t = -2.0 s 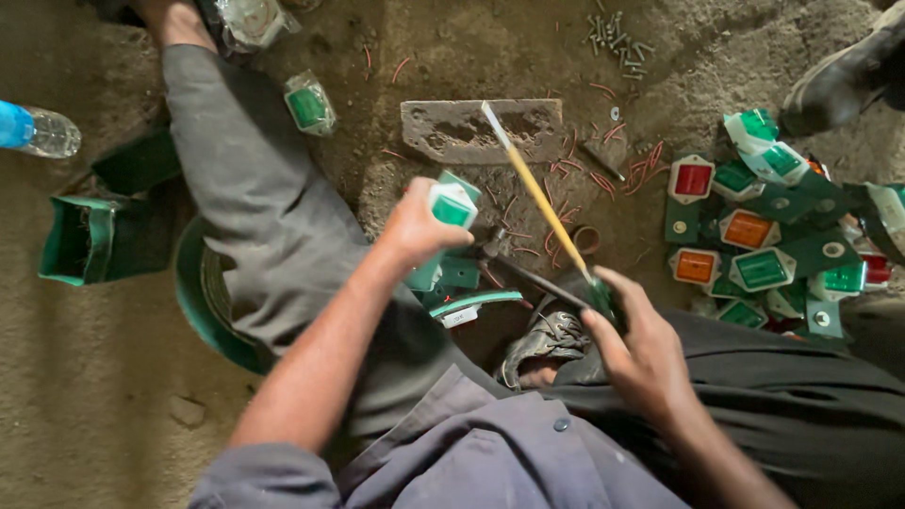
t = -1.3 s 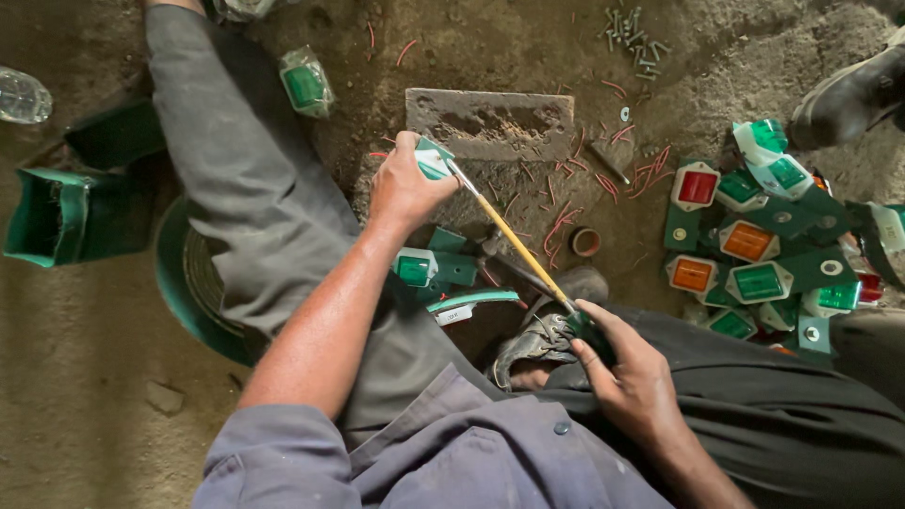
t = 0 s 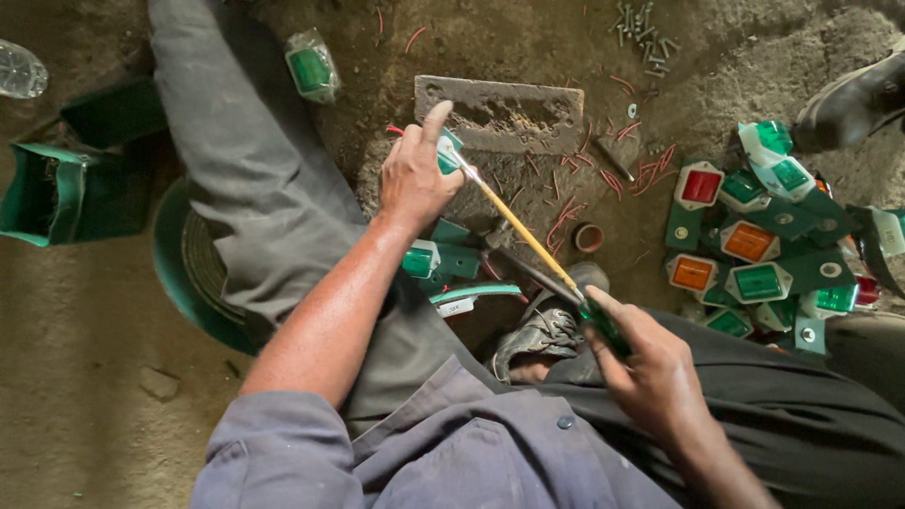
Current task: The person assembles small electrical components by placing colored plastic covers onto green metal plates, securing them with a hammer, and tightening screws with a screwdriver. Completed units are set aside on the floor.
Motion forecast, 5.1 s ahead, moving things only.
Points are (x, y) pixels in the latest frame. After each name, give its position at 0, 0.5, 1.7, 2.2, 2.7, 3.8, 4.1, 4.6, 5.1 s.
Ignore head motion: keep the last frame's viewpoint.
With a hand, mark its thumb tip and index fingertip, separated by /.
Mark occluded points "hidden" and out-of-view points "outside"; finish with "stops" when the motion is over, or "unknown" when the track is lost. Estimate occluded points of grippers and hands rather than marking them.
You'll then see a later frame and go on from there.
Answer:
yellow-shafted screwdriver with green handle: (539, 249) (544, 248) (544, 241) (546, 243) (540, 248) (529, 242) (524, 245) (525, 241) (522, 234)
green and white marker light on green plate: (445, 154) (448, 154) (450, 149) (453, 150) (458, 149) (438, 140) (440, 140) (440, 135) (435, 128)
left hand: (463, 173)/(444, 106) (469, 175)/(435, 108) (457, 166)/(439, 116) (459, 169)/(447, 124) (463, 168)/(448, 120) (455, 154)/(432, 109) (446, 152)/(434, 109) (447, 150)/(431, 104) (441, 146)/(428, 104)
right hand: (590, 336)/(595, 287) (600, 338)/(597, 286) (590, 312)/(603, 302) (591, 301)/(601, 303) (594, 292)/(592, 319) (577, 289)/(573, 307) (573, 287)/(560, 317) (576, 275)/(562, 303) (577, 279)/(562, 307)

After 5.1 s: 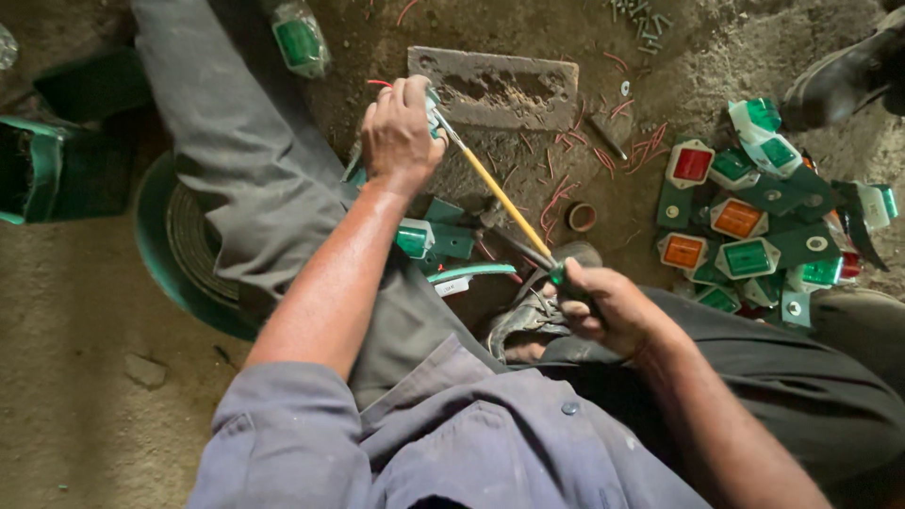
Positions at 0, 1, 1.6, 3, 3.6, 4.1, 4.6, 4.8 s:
left hand: (438, 133)/(425, 89) (436, 123)/(424, 83) (433, 133)/(421, 94) (426, 123)/(418, 92) (417, 122)/(412, 93) (416, 117)/(414, 89) (422, 115)/(415, 88) (419, 109)/(416, 87)
right hand: (573, 264)/(559, 293) (568, 267)/(562, 288) (571, 272)/(555, 282) (563, 276)/(553, 257) (564, 271)/(555, 244) (560, 266)/(533, 270) (565, 258)/(540, 277) (570, 266)/(566, 269)

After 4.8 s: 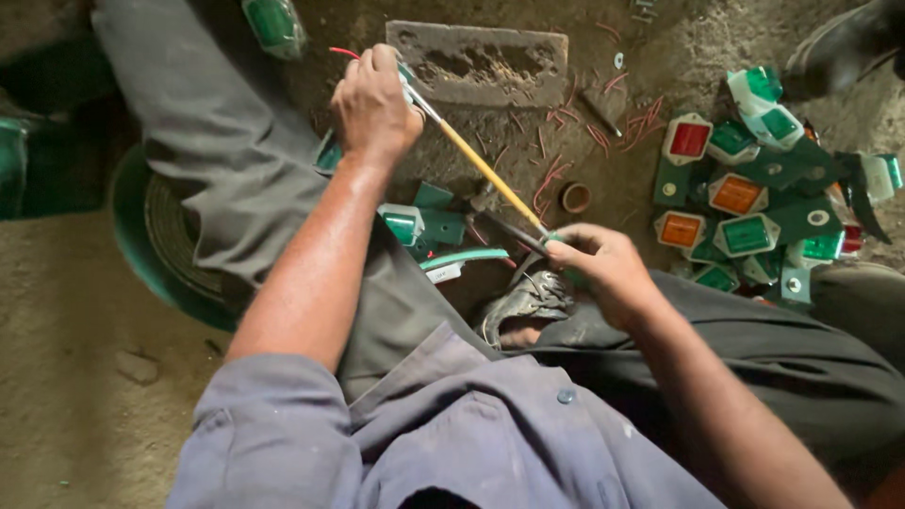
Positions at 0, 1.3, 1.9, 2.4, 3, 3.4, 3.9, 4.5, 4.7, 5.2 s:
right hand: (559, 244)/(555, 248) (547, 236)/(534, 260) (548, 236)/(535, 266) (547, 238)/(537, 257) (552, 244)/(542, 253) (560, 235)/(565, 213) (550, 242)/(546, 215) (550, 242)/(543, 216) (544, 243)/(536, 223) (542, 244)/(544, 211)

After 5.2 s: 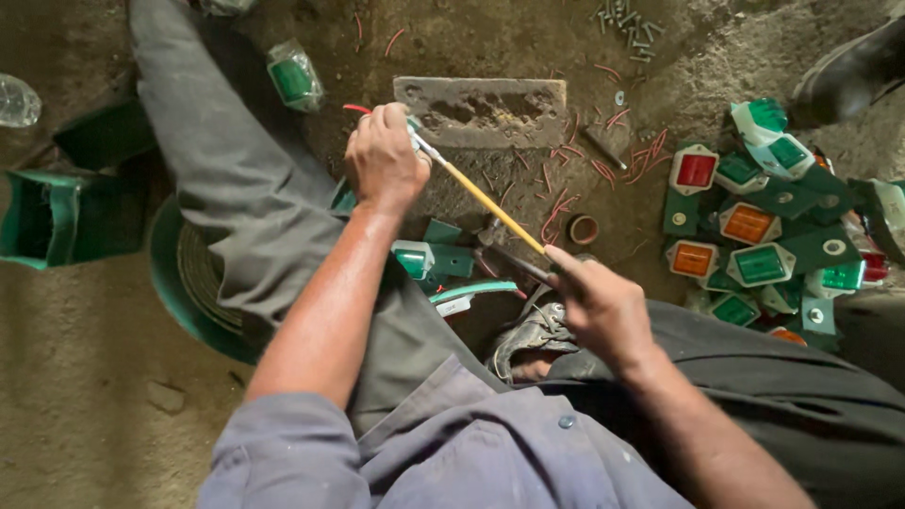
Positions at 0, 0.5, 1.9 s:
yellow-shafted screwdriver with green handle: (513, 226) (515, 224) (570, 117)
green and white marker light on green plate: (413, 133) (415, 130) (472, 182)
left hand: (408, 135)/(400, 111) (414, 138)/(406, 113) (441, 153)/(446, 154)
right hand: (548, 276)/(550, 244) (557, 282)/(552, 249) (521, 216)/(540, 198)

